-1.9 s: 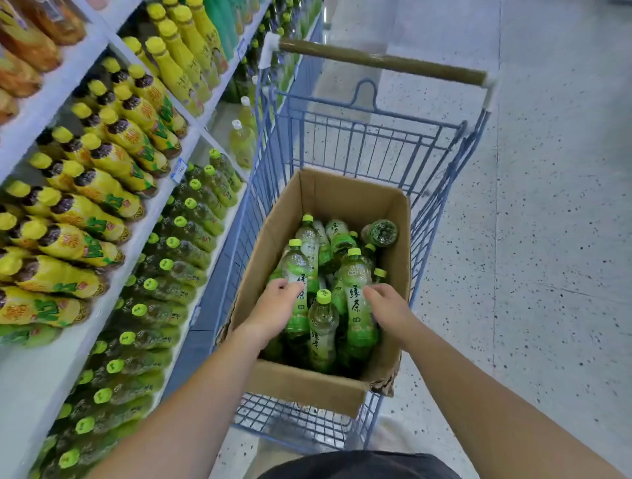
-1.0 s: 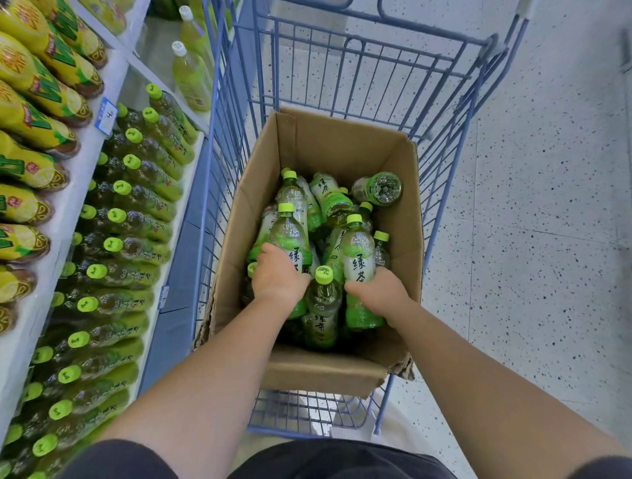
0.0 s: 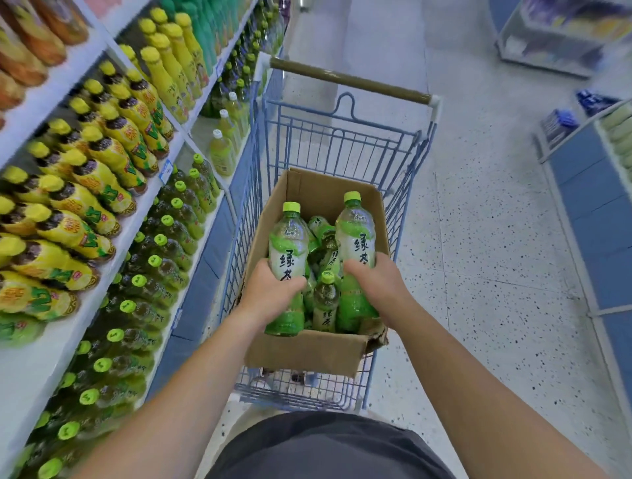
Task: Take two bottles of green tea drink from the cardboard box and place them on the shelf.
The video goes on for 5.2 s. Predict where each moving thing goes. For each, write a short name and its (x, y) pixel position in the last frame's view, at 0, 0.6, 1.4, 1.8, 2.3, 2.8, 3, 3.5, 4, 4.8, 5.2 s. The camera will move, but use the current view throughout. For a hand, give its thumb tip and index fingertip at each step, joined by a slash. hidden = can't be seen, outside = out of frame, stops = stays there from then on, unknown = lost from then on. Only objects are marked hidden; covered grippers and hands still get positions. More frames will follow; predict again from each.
green tea bottle: (287, 269) (147, 458) outside outside outside outside outside outside outside outside outside
green tea bottle: (357, 257) (265, 332) outside outside outside outside outside outside outside outside outside
left hand: (303, 283)/(293, 269) (177, 413)/(147, 406) outside outside outside outside outside outside outside outside outside
right hand: (343, 263)/(349, 263) (241, 327)/(253, 313) outside outside outside outside outside outside outside outside outside

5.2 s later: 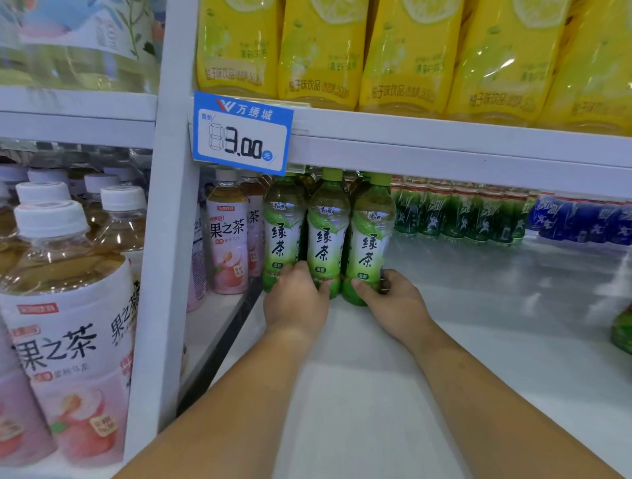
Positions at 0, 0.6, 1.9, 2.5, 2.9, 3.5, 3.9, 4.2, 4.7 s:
green tea bottle: (327, 234) (325, 239) (326, 266) stops
green tea bottle: (368, 239) (369, 244) (370, 272) stops
left hand: (325, 279)/(310, 277) (336, 294)/(312, 278) unknown
right hand: (355, 279)/(365, 277) (363, 278)/(373, 288) unknown

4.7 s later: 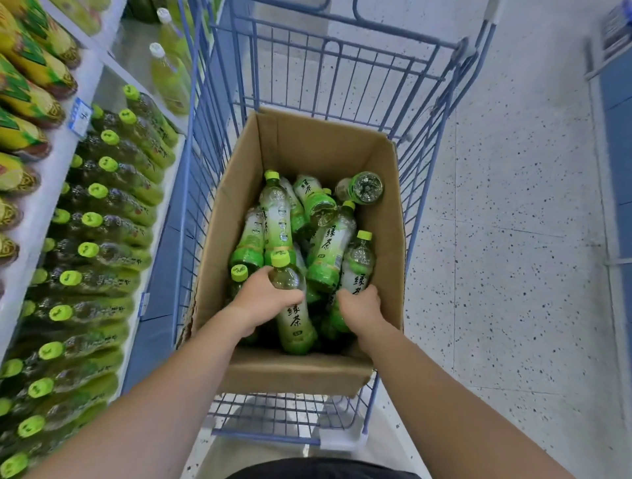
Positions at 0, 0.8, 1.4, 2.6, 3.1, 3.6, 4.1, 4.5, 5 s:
green tea bottle: (290, 301) (288, 294) (271, 291) outside outside hidden outside outside outside
green tea bottle: (353, 278) (344, 286) (340, 289) (338, 356) outside outside outside outside outside
left hand: (303, 297)/(292, 281) (288, 275)/(287, 274) (281, 260)/(287, 265) (233, 467)/(176, 418) outside outside outside outside outside
right hand: (342, 290)/(367, 287) (325, 295)/(340, 294) (329, 292)/(346, 295) (330, 398)/(352, 365) outside outside outside outside outside

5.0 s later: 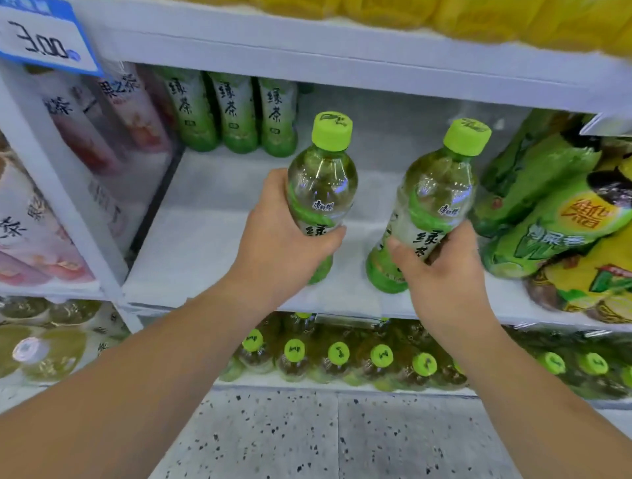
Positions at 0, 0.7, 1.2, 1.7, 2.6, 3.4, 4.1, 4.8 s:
green tea bottle: (319, 202) (322, 185) (319, 128) (322, 103) (322, 87) (324, 90) (322, 136) (322, 136)
green tea bottle: (423, 212) (412, 202) (386, 147) (378, 114) (367, 97) (368, 100) (355, 136) (355, 136)
left hand: (346, 229)/(315, 184) (335, 257)/(314, 220) (323, 191)/(304, 165) (327, 156)/(308, 148) (325, 142)/(301, 135) (320, 142)/(302, 139) (310, 220)/(303, 212) outside/(211, 409)
right hand: (390, 237)/(420, 224) (371, 260)/(390, 239) (358, 203)/(377, 186) (355, 163)/(372, 152) (346, 150)/(356, 139) (351, 144)/(359, 138) (347, 220)/(351, 213) outside/(376, 426)

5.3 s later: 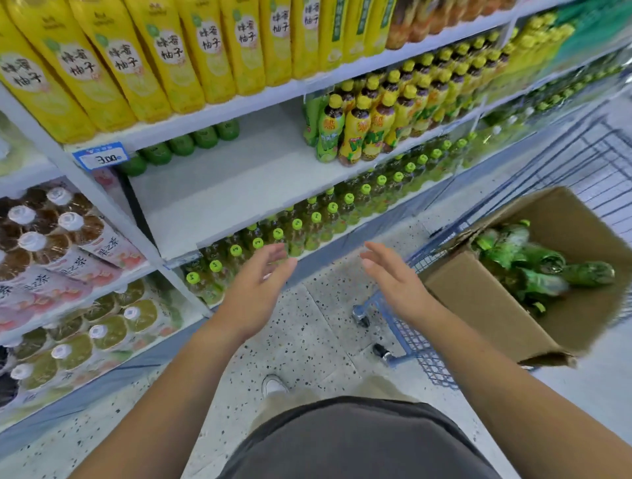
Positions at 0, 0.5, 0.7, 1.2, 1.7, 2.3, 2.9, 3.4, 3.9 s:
green tea bottle: hidden (465, 253) (465, 253) (465, 253) (464, 258) (454, 265) (476, 268) (484, 264) (491, 264)
green tea bottle: (541, 283) (541, 283) (541, 283) (541, 283) (541, 283) (537, 283) (532, 296) (529, 300) (536, 296)
left hand: (294, 255)/(290, 239) (490, 259)/(468, 241) (539, 259)/(515, 245) (561, 241)/(530, 241) (494, 259)/(461, 248) (467, 277)/(461, 255) (489, 275)/(486, 250) (515, 262)/(495, 251) (529, 259)/(503, 258)
right hand: (369, 260)/(368, 242) (538, 274)/(527, 259) (571, 288)/(559, 277) (597, 299)/(588, 300) (567, 279)/(545, 288) (535, 266)/(531, 292) (521, 291)/(517, 303) (516, 287)/(512, 299) (517, 291)/(517, 293)

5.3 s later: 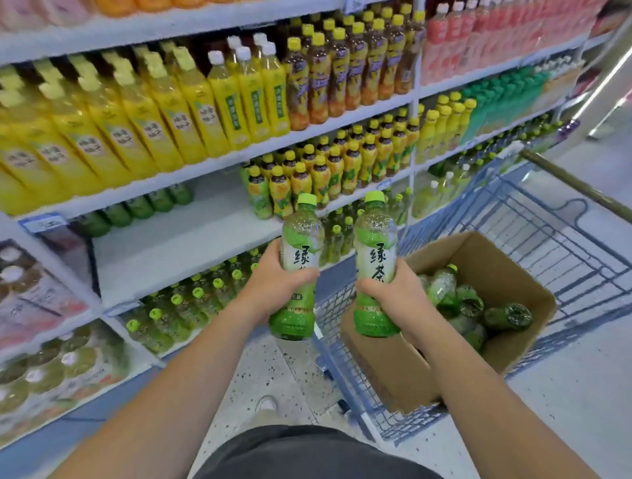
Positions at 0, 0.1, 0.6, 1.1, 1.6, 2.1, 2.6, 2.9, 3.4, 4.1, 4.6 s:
green tea bottle: (298, 267) (269, 269) (95, 273) (112, 247) (165, 246) (172, 218) (174, 214) (171, 211) (169, 211) (169, 210) (178, 209)
green tea bottle: (376, 265) (348, 263) (182, 244) (164, 224) (204, 226) (207, 207) (212, 205) (207, 193) (198, 175) (193, 173) (184, 182)
left hand: (317, 273)/(304, 245) (285, 275)/(270, 249) (111, 276)/(99, 258) (130, 250)/(114, 236) (175, 247)/(162, 239) (186, 225)/(168, 212) (198, 242)/(182, 232) (193, 240)/(179, 232) (190, 239)/(177, 231) (191, 239)/(177, 230) (196, 242)/(179, 225)
right hand: (355, 280)/(371, 261) (327, 275)/(344, 253) (179, 263)/(195, 248) (168, 242)/(177, 231) (204, 238)/(212, 232) (207, 222)/(212, 210) (214, 231)/(217, 214) (211, 220)/(214, 207) (204, 197)/(207, 188) (200, 196)/(206, 182) (184, 232)/(184, 219)

